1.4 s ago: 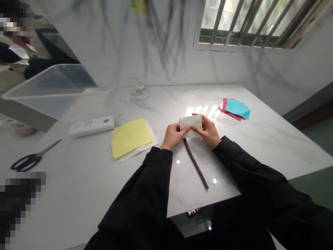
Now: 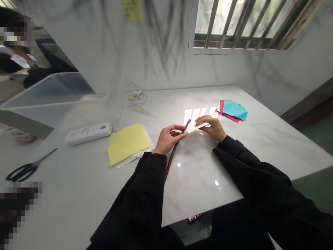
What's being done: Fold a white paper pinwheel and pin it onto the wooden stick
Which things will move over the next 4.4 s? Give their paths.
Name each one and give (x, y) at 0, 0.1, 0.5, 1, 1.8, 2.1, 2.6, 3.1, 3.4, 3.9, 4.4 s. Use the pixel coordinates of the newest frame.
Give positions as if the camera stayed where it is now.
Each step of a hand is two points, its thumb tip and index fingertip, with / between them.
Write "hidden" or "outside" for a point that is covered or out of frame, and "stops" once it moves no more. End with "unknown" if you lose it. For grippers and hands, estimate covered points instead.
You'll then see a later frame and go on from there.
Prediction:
white folded paper pinwheel: (196, 128) (197, 128) (199, 127) (199, 127) (197, 124) (196, 124) (195, 126) (197, 121) (202, 118) (202, 125) (204, 125)
left hand: (188, 136)/(185, 130) (190, 137)/(187, 131) (194, 140)/(189, 133) (193, 140)/(188, 134) (193, 140)/(189, 134) (193, 140)/(188, 133) (191, 138)/(184, 128) (187, 133)/(180, 123) (188, 134)/(183, 124) (192, 137)/(189, 130) (192, 138)/(190, 130)
right hand: (195, 127)/(196, 127) (195, 126)/(196, 127) (196, 126)/(196, 126) (197, 126)/(196, 125) (197, 126)/(195, 124) (198, 125)/(195, 120) (195, 127)/(194, 120) (199, 122)/(196, 118) (203, 119)/(200, 117) (199, 127)/(201, 125) (200, 126)/(202, 124)

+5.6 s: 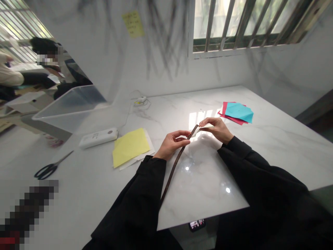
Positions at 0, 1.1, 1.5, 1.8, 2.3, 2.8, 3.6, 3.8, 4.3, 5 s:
white folded paper pinwheel: (202, 129) (195, 125) (196, 126) (197, 124) (184, 116) (187, 118) (189, 117) (187, 116) (185, 116) (190, 118)
brown wooden stick: (177, 158) (174, 166) (175, 165) (175, 160) (172, 157) (171, 158) (171, 150) (171, 148) (168, 152) (171, 154)
small metal pin: hidden hidden hidden hidden (184, 116) (188, 118) (189, 117) (187, 116) (186, 116) (191, 119)
left hand: (192, 142)/(190, 135) (192, 142)/(190, 133) (192, 142)/(189, 133) (193, 138)/(191, 133) (183, 130)/(179, 127) (185, 132)/(181, 128) (185, 131)/(179, 129) (183, 129)/(177, 128) (180, 130)/(174, 129) (186, 133)/(179, 131)
right hand: (198, 129)/(201, 128) (197, 127)/(197, 121) (197, 127)/(195, 121) (199, 125)/(198, 120) (200, 119)/(200, 116) (202, 129)/(199, 134) (201, 128)/(197, 123) (195, 135)/(189, 132) (196, 133)/(189, 128) (201, 129)/(201, 112)

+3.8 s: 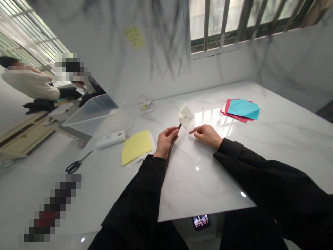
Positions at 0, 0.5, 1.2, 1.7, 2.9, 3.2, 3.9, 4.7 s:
brown wooden stick: (171, 147) (169, 151) (171, 153) stops
right hand: (196, 134)/(191, 131) (196, 132)/(190, 127) (201, 128)/(201, 111) (202, 129)/(199, 123) (200, 132)/(197, 134) (201, 132)/(197, 134) (201, 131)/(197, 133) (203, 129)/(199, 129)

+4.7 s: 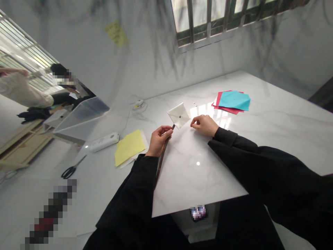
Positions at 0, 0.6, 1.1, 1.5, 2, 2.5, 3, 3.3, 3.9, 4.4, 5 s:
white folded paper pinwheel: (179, 116) (180, 116) (181, 118) (179, 117) (179, 117) (179, 117) (179, 116) (170, 111) (159, 114) (153, 122) (158, 122)
brown wooden stick: (163, 153) (163, 152) (164, 153) (163, 153) (164, 153) (164, 152) (163, 154) (162, 151) (176, 152) (180, 158) (179, 160)
small metal pin: (180, 117) (180, 116) (181, 118) (180, 117) (179, 117) (180, 117) (179, 116) (170, 111) (159, 114) (153, 122) (158, 121)
left hand: (175, 131)/(171, 130) (175, 130)/(171, 129) (176, 132)/(173, 130) (175, 130)/(172, 129) (175, 130)/(171, 129) (175, 130)/(171, 128) (174, 129)/(171, 128) (168, 124)/(166, 123) (168, 126)/(167, 125) (159, 121)/(160, 121) (157, 120)/(160, 120)
right hand: (195, 125)/(191, 125) (196, 123)/(193, 113) (198, 123)/(195, 127) (195, 125)/(190, 122) (195, 125)/(191, 120) (197, 122)/(195, 115) (192, 132)/(192, 136) (192, 129)/(191, 132) (168, 146)/(173, 148) (169, 150)/(174, 152) (169, 152)/(172, 154)

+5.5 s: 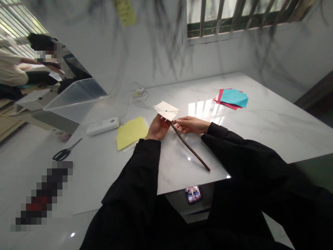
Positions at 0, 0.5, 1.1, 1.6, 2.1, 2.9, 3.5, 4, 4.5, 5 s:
white folded paper pinwheel: (166, 110) (172, 112) (174, 111) (180, 107) (176, 113) (175, 114) (177, 115) stops
small metal pin: (166, 110) (172, 112) (175, 110) (180, 107) (176, 112) (176, 115) hidden hidden hidden hidden
left hand: (164, 107)/(166, 110) (169, 109)/(171, 109) (174, 112)/(173, 111) (168, 110)/(166, 112) (176, 114)/(173, 113) (179, 116)/(175, 114) (181, 115)/(178, 114) stops
right hand: (174, 122)/(173, 126) (177, 116)/(178, 118) (177, 117)/(178, 118) (182, 113)/(184, 115) (179, 118)/(181, 120) (181, 116)/(179, 112) (180, 118)/(178, 118) (180, 117)/(177, 117) (180, 117)/(178, 117) (181, 118)/(180, 118)

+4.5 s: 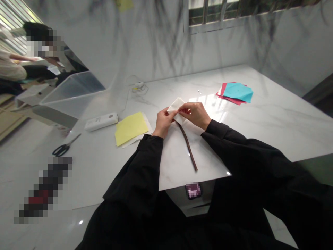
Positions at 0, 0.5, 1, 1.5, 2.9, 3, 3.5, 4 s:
left hand: (180, 110)/(178, 109) (180, 112)/(178, 111) (176, 112)/(176, 111) (169, 103)/(168, 106) (172, 107)/(170, 110) (171, 106)/(168, 109) (174, 105)/(168, 108) (162, 105)/(157, 105)
right hand: (180, 112)/(178, 113) (181, 114)/(180, 114) (182, 109)/(182, 110) (203, 100)/(200, 101) (177, 110)/(183, 99) (179, 109)/(185, 99) (185, 109)/(188, 98) (187, 111)/(180, 103)

